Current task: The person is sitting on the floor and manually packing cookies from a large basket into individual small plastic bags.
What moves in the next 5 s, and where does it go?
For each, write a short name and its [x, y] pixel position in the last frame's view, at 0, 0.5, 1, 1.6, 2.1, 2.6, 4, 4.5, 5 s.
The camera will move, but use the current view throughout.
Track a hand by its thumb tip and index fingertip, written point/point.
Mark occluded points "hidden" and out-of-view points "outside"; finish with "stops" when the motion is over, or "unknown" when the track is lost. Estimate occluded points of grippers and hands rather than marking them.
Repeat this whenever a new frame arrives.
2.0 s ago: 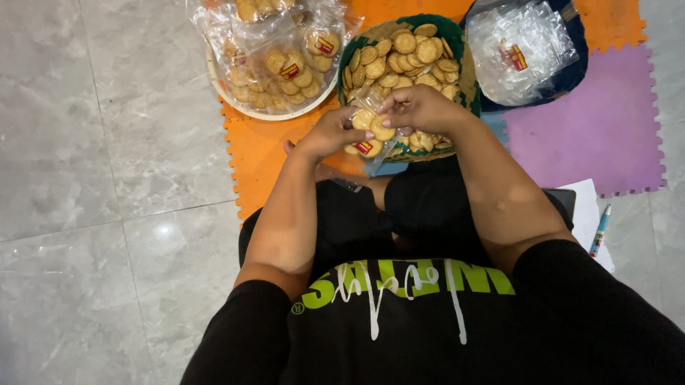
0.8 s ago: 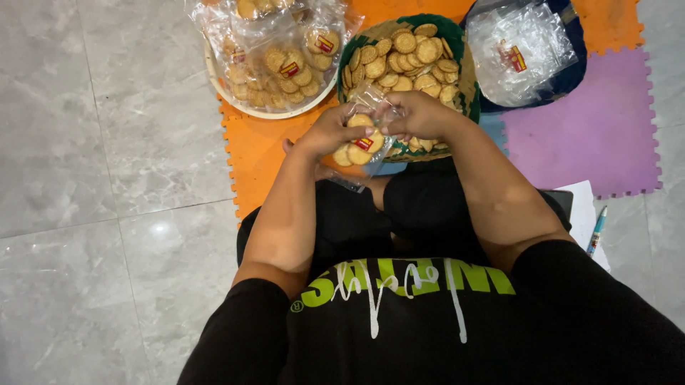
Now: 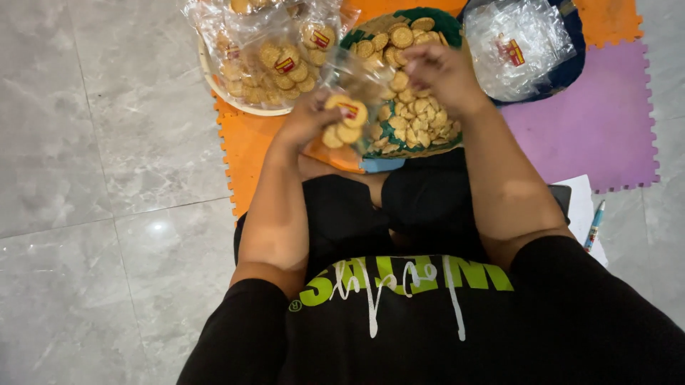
clear labeled bag with cookies: [348, 110] [338, 99] [347, 103] [346, 107] [354, 128] [359, 133] stops
round golden cookie: hidden hidden hidden hidden [415, 59] [389, 76] [386, 98] [382, 109] [378, 120]
left hand: [344, 113]/[345, 98] [333, 99]/[335, 85] [335, 94]/[342, 87] [343, 105]/[342, 90] [350, 124]/[354, 113] [360, 132]/[364, 120] [363, 136]/[365, 127] [365, 137]/[366, 122] [365, 144]/[367, 120]
right hand: [414, 72]/[405, 57] [419, 83]/[415, 78] [401, 91]/[400, 78] [401, 86]/[393, 79] [424, 62]/[434, 45] [399, 77]/[399, 56] [390, 96]/[389, 84] [384, 120]/[383, 112] [390, 121]/[385, 118]

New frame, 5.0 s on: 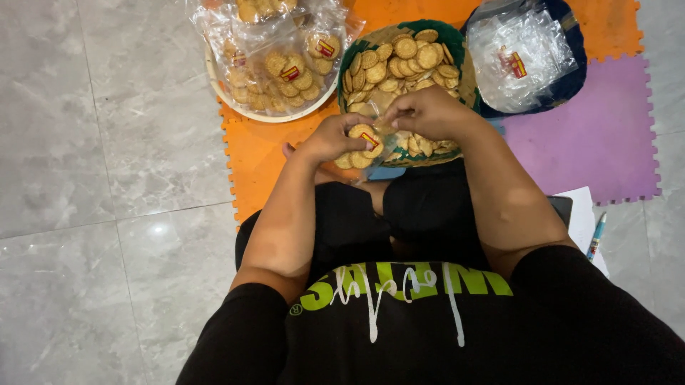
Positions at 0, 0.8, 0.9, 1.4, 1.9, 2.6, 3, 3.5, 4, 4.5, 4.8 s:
clear labeled bag with cookies: [364, 141] [366, 142] [366, 141] [365, 142] [362, 137] [358, 130] [355, 128] stops
round golden cookie: [383, 124] [375, 118] [376, 118] [374, 121] [364, 118] [357, 111] [351, 108] stops
left hand: [369, 148]/[372, 124] [371, 146]/[366, 133] [370, 146]/[366, 133] [371, 144]/[371, 123] [368, 139]/[368, 119] [360, 127]/[362, 112] [359, 125]/[355, 105] [360, 125]/[357, 105] [332, 94]/[342, 97] [349, 107]/[350, 101] [362, 123]/[358, 103]
right hand: [396, 126]/[390, 123] [389, 124]/[381, 108] [388, 124]/[382, 109] [383, 119]/[379, 105] [391, 102]/[384, 83] [428, 88]/[424, 79] [401, 110]/[402, 98] [393, 115]/[400, 113] [395, 109]/[397, 102] [396, 110]/[398, 108] [404, 100]/[404, 93]

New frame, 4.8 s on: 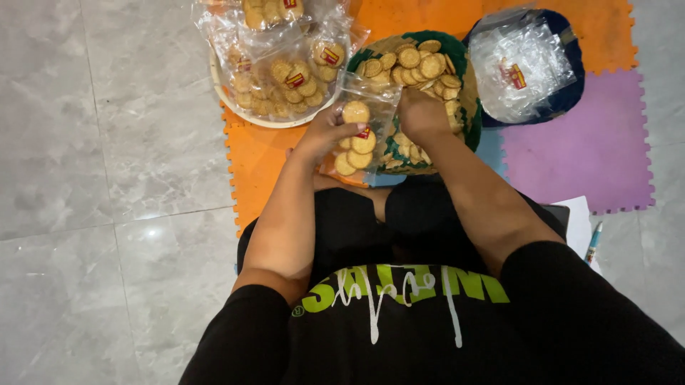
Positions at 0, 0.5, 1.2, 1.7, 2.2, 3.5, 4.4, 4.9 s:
clear labeled bag with cookies: [359, 132] [364, 146] [363, 148] [363, 150] stops
round golden cookie: [355, 112] [367, 126] [365, 127] [367, 130] [367, 131] stops
round golden cookie: hidden [405, 80] [401, 87] [393, 97] [398, 89] [395, 98] [387, 130] [385, 135]
left hand: [363, 130]/[359, 111] [370, 141]/[371, 131] [369, 142]/[370, 133] [371, 145]/[370, 135] [370, 146]/[371, 135] [370, 144]/[371, 137] [372, 146]/[371, 136] [372, 155]/[372, 134]
right hand: [404, 109]/[403, 103] [411, 90]/[418, 73] [410, 94]/[408, 88] [401, 101]/[405, 83] [405, 95]/[408, 76] [401, 100]/[401, 82] [384, 128]/[380, 119] [383, 132]/[384, 120]

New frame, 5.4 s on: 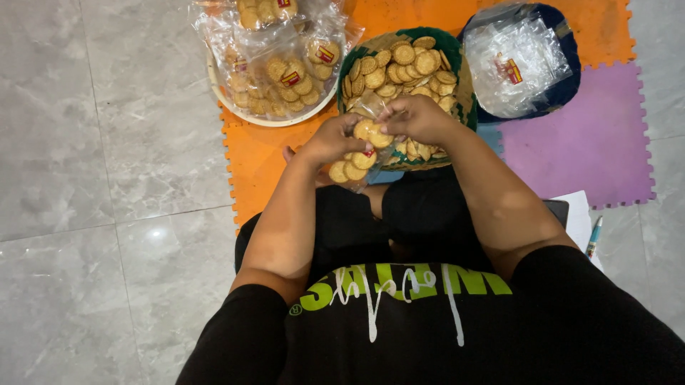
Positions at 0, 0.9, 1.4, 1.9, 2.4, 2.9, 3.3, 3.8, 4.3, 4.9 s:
clear labeled bag with cookies: [361, 150] [361, 153] [361, 156] [366, 144] [368, 150] [371, 152] [371, 154] [371, 159] stops
left hand: [370, 150]/[369, 128] [372, 145]/[372, 126] [374, 147]/[375, 129] [370, 129]/[370, 120] [375, 126]/[372, 117] [375, 127]/[373, 120] [371, 127]/[368, 124] [372, 133]/[371, 127] [370, 133]/[370, 128] [364, 131]/[365, 130]
right hand: [382, 131]/[382, 121] [381, 146]/[376, 127] [382, 143]/[379, 133] [380, 113]/[384, 93] [377, 121]/[379, 90] [380, 122]/[377, 96] [379, 125]/[380, 103] [380, 136]/[380, 126] [381, 134]/[380, 128] [385, 135]/[386, 129]

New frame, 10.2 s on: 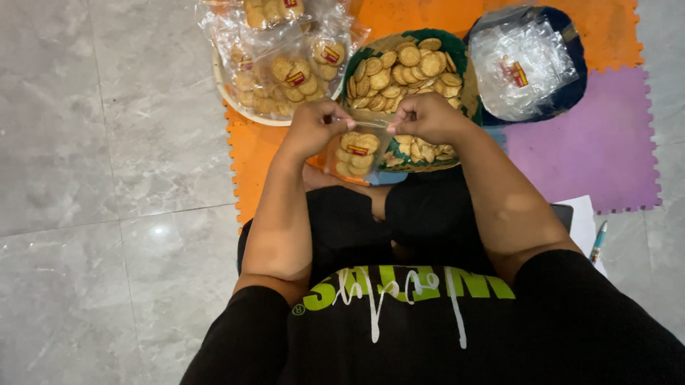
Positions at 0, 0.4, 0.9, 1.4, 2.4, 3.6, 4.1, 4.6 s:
clear labeled bag with cookies: [358, 150] [294, 98] [311, 103] stops
empty clear bag with red label: hidden hidden hidden hidden [510, 79] [509, 80] [460, 62] [366, 156]
left hand: [349, 126]/[346, 122] [265, 87]/[264, 89] [293, 98]/[280, 80] [248, 87]/[236, 72] [305, 111]/[305, 99] [356, 121]/[360, 111] [347, 111]/[354, 102] [335, 111]/[391, 110]
right hand: [395, 136]/[399, 131] [400, 118]/[402, 118] [497, 59]/[489, 53] [502, 86]/[548, 57] [495, 96]/[544, 62] [496, 106]/[525, 92] [523, 39]/[522, 24] [390, 123]/[387, 97]

